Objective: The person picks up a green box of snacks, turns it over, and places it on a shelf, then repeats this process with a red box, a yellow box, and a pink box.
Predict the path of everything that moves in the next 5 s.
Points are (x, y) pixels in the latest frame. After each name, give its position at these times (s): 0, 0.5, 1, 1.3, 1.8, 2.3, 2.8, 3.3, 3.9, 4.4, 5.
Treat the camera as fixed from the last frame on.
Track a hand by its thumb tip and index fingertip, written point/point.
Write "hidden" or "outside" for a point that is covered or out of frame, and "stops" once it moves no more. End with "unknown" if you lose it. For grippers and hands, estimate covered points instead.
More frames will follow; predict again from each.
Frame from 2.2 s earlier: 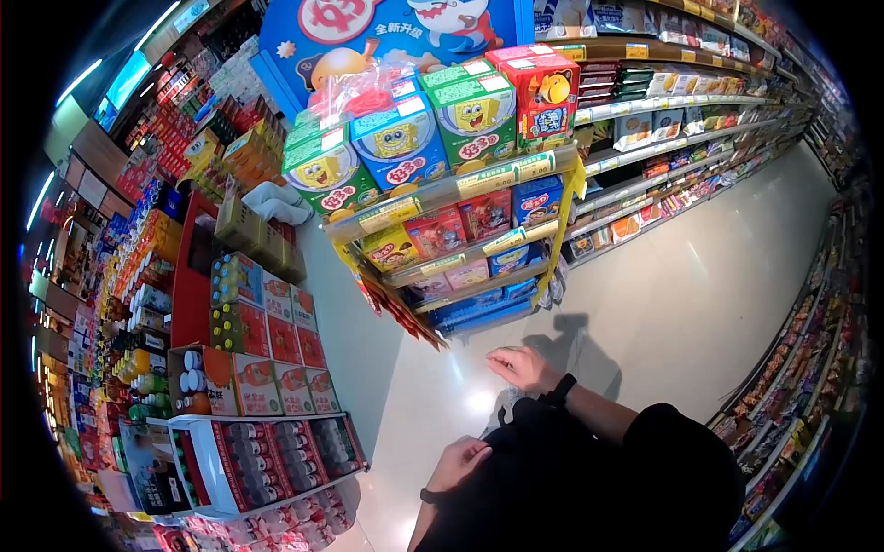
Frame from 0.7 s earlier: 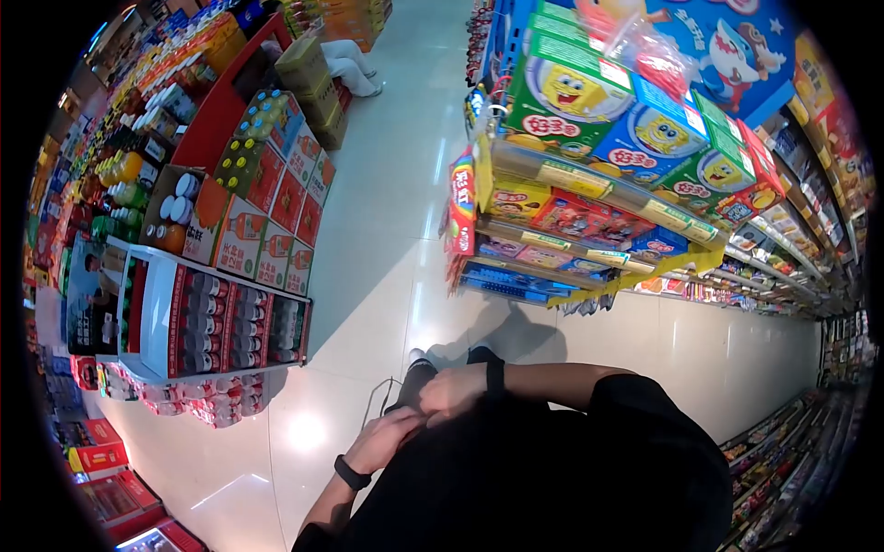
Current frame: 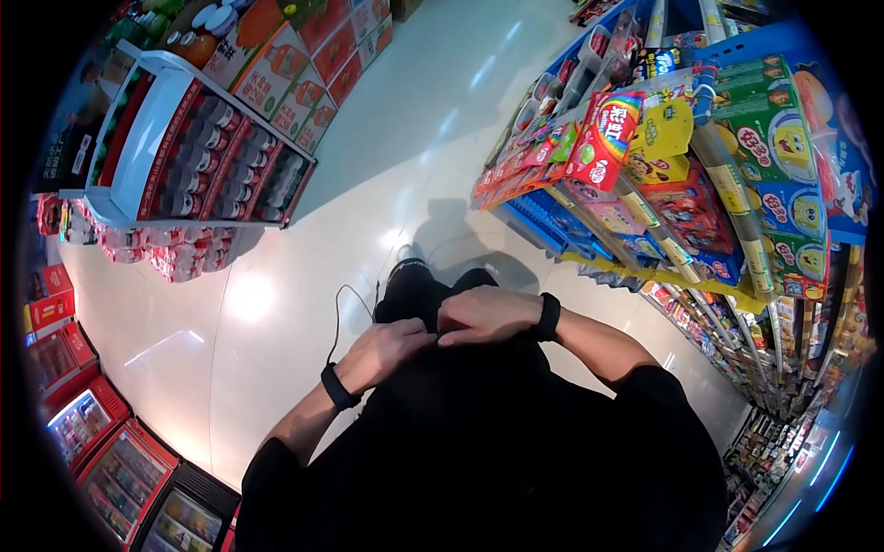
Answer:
left hand: (426, 349)/(432, 340) (419, 350)/(420, 341) (411, 356)/(428, 337) (427, 355)/(432, 343) (449, 355)/(450, 347) (450, 360)/(444, 358) (460, 336)/(451, 338) (543, 260)/(536, 263) (664, 217)/(665, 179) (666, 200)/(677, 158) (669, 203)/(676, 164)
right hand: (443, 346)/(449, 329) (441, 353)/(443, 335) (509, 353)/(506, 335) (512, 371)/(509, 361) (527, 367)/(526, 368) (539, 353)/(540, 351) (552, 343)/(551, 345) (601, 308)/(601, 290) (683, 248)/(692, 226) (681, 215)/(693, 184) (673, 198)/(681, 184)

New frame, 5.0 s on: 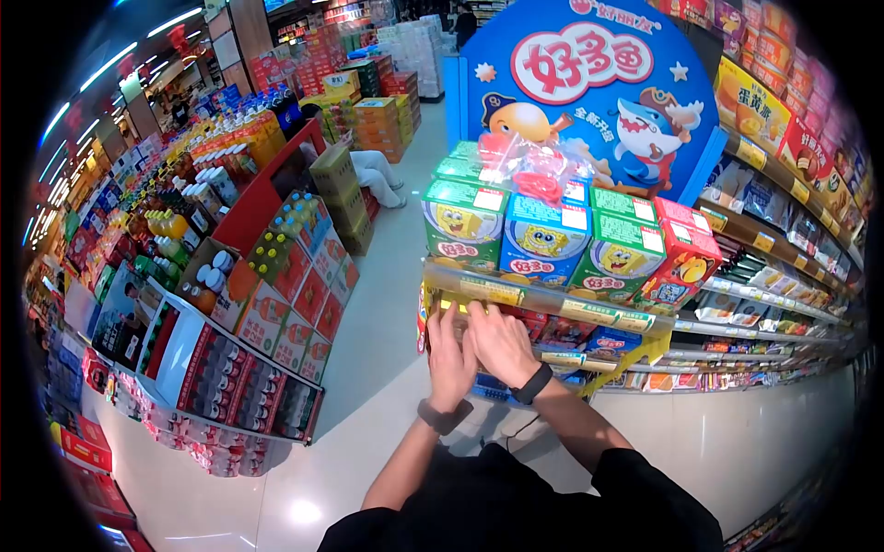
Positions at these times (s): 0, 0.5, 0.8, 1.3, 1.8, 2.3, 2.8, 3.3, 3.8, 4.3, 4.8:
yellow snack box: (463, 308) (462, 322) (465, 344) (389, 422) (251, 448) (237, 443) (206, 399) (198, 371) (208, 341) (218, 322) (223, 347)
left hand: (468, 333)/(451, 304) (457, 349)/(444, 321) (452, 369)/(431, 338) (386, 439)/(373, 408) (251, 462)/(239, 445) (240, 465)/(229, 450) (211, 416)/(203, 408) (203, 387)/(196, 384) (204, 356)/(201, 349) (204, 335)/(205, 324) (210, 358)/(213, 346)
right hand: (472, 327)/(475, 312) (471, 343)/(463, 318) (476, 367)/(468, 344) (390, 436)/(380, 407) (254, 461)/(251, 424) (233, 460)/(229, 428) (207, 401)/(203, 376) (203, 366)/(200, 349) (211, 342)/(214, 326) (214, 332)/(221, 315) (212, 354)/(223, 343)

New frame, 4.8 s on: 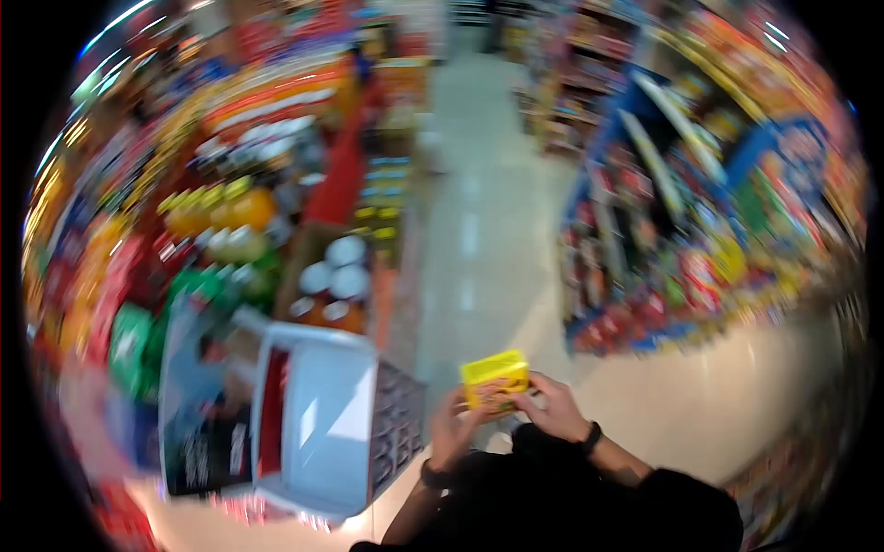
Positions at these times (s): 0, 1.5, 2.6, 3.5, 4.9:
yellow snack box: (496, 382) (675, 420) (389, 455) (346, 483) (348, 488)
left hand: (479, 407)/(472, 388) (673, 436)/(672, 423) (402, 484)/(375, 476) (351, 508)/(322, 513) (446, 457)/(435, 446)
right hand: (513, 400)/(516, 375) (695, 435)/(701, 416) (416, 454)/(402, 438) (363, 473)/(349, 463) (462, 424)/(455, 407)

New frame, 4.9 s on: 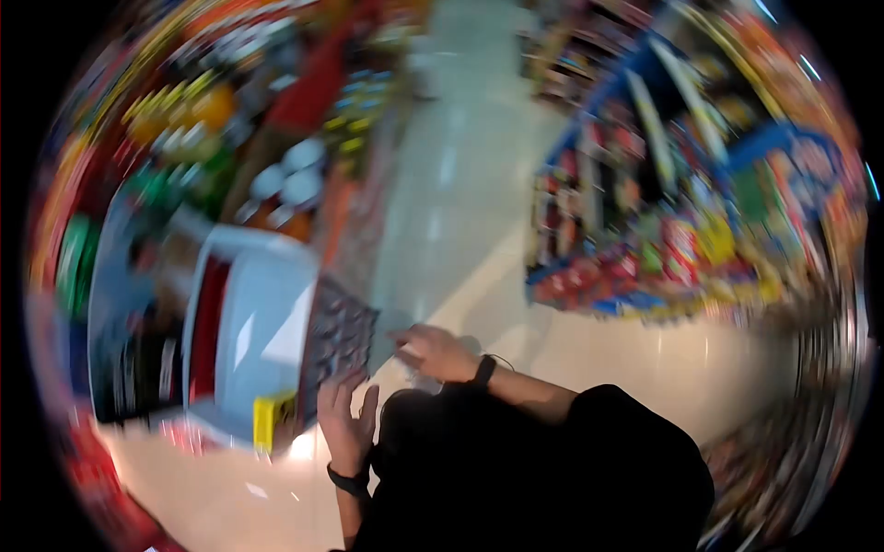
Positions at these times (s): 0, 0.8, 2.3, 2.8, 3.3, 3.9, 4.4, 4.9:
red snack box: (724, 265) (724, 265) (734, 279) (726, 333) (690, 322) (392, 348) (280, 358) (275, 362)
left hand: (373, 391)/(362, 376) (695, 330)/(699, 316) (722, 290)/(723, 269) (716, 340)/(723, 323) (676, 336)/(675, 322) (395, 404)/(368, 387) (312, 405)/(263, 397) (310, 392)/(269, 398)
right hand: (397, 355)/(392, 335) (709, 317)/(708, 313) (740, 294)/(743, 285) (723, 353)/(734, 339) (702, 346)/(710, 321) (434, 368)/(412, 324) (301, 368)/(277, 335) (295, 362)/(271, 335)

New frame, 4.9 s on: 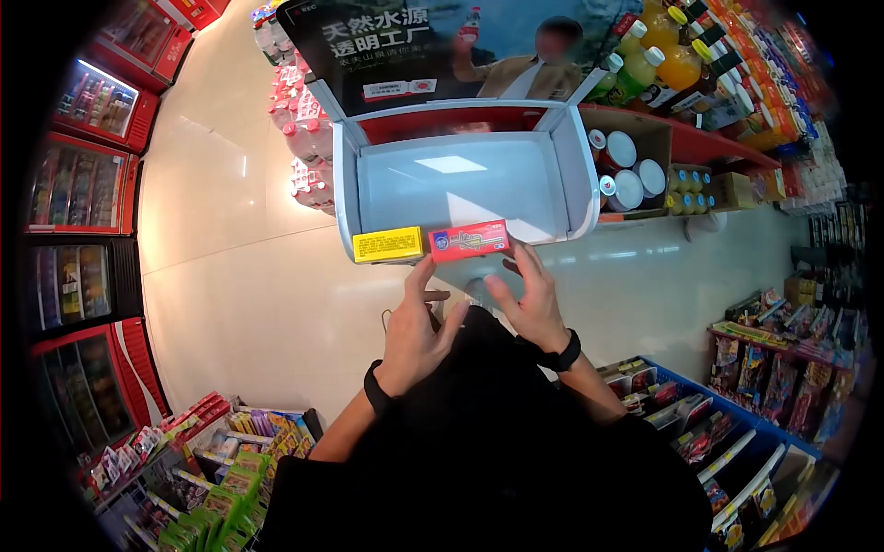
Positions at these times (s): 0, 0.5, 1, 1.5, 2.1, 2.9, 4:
pink snack box: (621, 547) (621, 547) (621, 547) (621, 547) (621, 547) (619, 546) outside
left hand: (459, 305)/(430, 256) (446, 294)/(420, 258) (452, 311)/(450, 302) (536, 399)/(537, 397) (561, 529)/(564, 529) outside/(639, 546) outside
right hand: (487, 280)/(504, 237) (475, 282)/(495, 236) (484, 296)/(514, 257) (540, 419)/(558, 409) (548, 525)/(552, 519) outside outside

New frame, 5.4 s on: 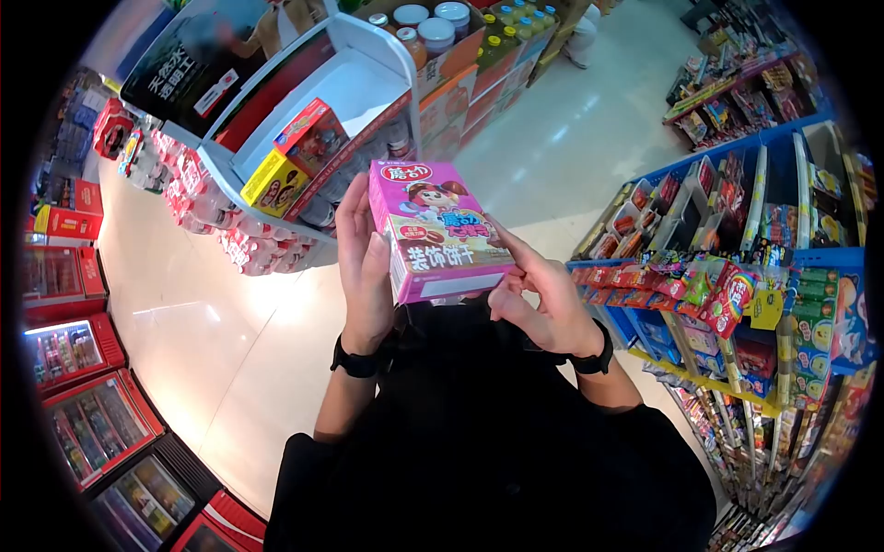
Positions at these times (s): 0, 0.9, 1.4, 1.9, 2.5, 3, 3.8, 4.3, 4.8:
pink snack box: (437, 230) (503, 195) (419, 164) (379, 137) (348, 25) (285, 33) (219, 78) (234, 70) (228, 62)
left hand: (377, 231)/(363, 176) (419, 185)/(435, 155) (370, 169)/(384, 145) (339, 156)/(358, 137) (305, 63)/(310, 67) (252, 84)/(256, 94) (193, 125)/(208, 126) (211, 114)/(207, 113) (228, 102)/(191, 92)
right hand: (490, 295)/(485, 220) (534, 247)/(544, 189) (464, 211)/(476, 157) (427, 176)/(437, 130) (393, 38)/(390, 15) (324, 27)/(312, 22) (247, 64)/(245, 49) (273, 42)/(266, 47) (281, 63)/(271, 46)

